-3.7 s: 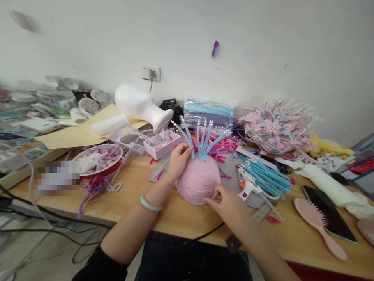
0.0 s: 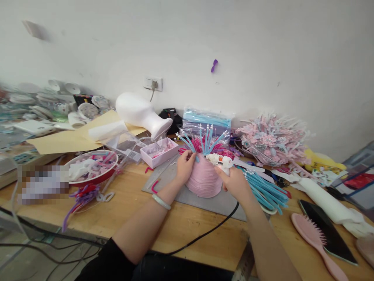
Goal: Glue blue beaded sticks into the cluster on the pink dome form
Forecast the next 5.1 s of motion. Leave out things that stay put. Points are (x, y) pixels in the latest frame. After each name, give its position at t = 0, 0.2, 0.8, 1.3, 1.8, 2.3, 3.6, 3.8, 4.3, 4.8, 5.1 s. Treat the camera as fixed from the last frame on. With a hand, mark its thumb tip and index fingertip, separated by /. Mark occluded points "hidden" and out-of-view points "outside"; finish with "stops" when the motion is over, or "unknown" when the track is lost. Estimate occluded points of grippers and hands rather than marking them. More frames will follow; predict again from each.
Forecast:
white hot glue gun: (223, 162) (223, 162) (235, 163) (253, 175) (254, 176) (252, 176) (249, 176) stops
pair of blue beaded sticks: (188, 143) (188, 143) (188, 143) (188, 135) (192, 139) (193, 140) (196, 140) stops
left hand: (195, 154)/(194, 158) (195, 154)/(194, 157) (195, 154)/(194, 156) (195, 143)/(195, 147) (198, 148)/(198, 151) (199, 150)/(200, 153) (199, 150)/(201, 154) (200, 150)/(201, 155) stops
right hand: (215, 169)/(214, 173) (216, 169)/(216, 172) (226, 166)/(222, 179) (251, 174)/(244, 182) (253, 176)/(246, 183) (250, 176)/(242, 183) (246, 176)/(238, 185) stops

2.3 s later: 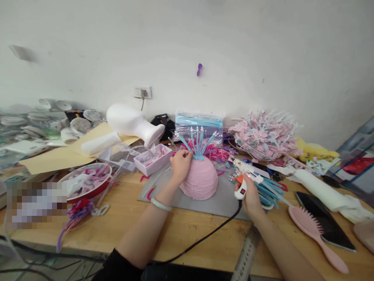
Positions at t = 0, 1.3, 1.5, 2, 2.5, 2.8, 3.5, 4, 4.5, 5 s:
white hot glue gun: (244, 173) (241, 174) (241, 174) (241, 174) (241, 174) (241, 174) (241, 174) (242, 174) (237, 184) (237, 194)
right hand: (242, 174)/(236, 181) (239, 174)/(232, 184) (238, 175)/(232, 184) (238, 175)/(231, 184) (237, 174)/(230, 182) (238, 174)/(231, 183) (238, 174)/(231, 183) (238, 174)/(231, 183) (229, 183)/(235, 196) (213, 147)/(214, 147)

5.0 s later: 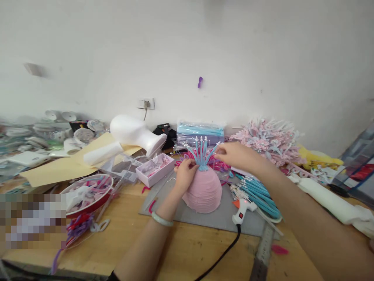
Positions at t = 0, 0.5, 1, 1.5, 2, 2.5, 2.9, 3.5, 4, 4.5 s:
right hand: (216, 158)/(217, 157) (191, 148)/(183, 151) (196, 149)/(191, 149) (191, 150)/(193, 148) unknown

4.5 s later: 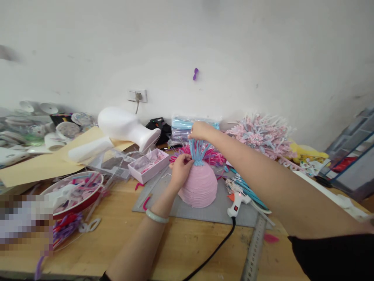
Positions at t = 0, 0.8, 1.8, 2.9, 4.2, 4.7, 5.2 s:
left hand: (192, 161)/(192, 159) (192, 161)/(192, 159) (191, 162)/(192, 159) (189, 168)/(196, 164) stops
right hand: (190, 138)/(191, 135) (200, 170)/(196, 166) (196, 171)/(195, 168) (197, 172)/(195, 168) (182, 136)/(185, 137) (186, 139)/(187, 140) (181, 138)/(182, 138)

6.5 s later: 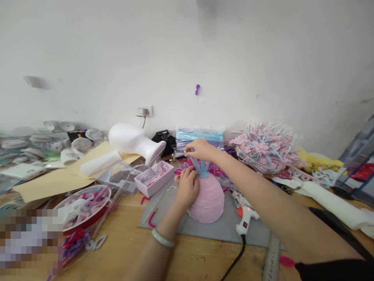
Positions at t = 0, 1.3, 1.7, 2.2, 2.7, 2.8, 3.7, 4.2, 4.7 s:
right hand: (186, 155)/(185, 155) (190, 150)/(191, 151) (188, 153)/(189, 154) (186, 152)/(188, 150) (193, 149)/(193, 150) (193, 149)/(193, 151) (188, 152)/(189, 150) (188, 149)/(189, 148) (198, 148)/(196, 150)

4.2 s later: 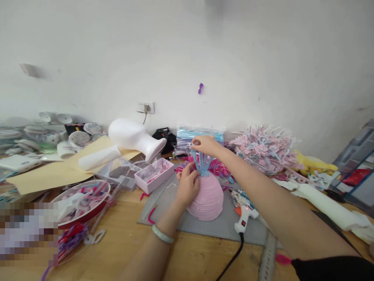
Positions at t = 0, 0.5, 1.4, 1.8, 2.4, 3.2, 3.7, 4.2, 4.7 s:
right hand: (190, 146)/(191, 145) (200, 146)/(198, 148) (190, 146)/(190, 149) (190, 156)/(190, 155) (196, 165)/(195, 166) (193, 151)/(193, 152) stops

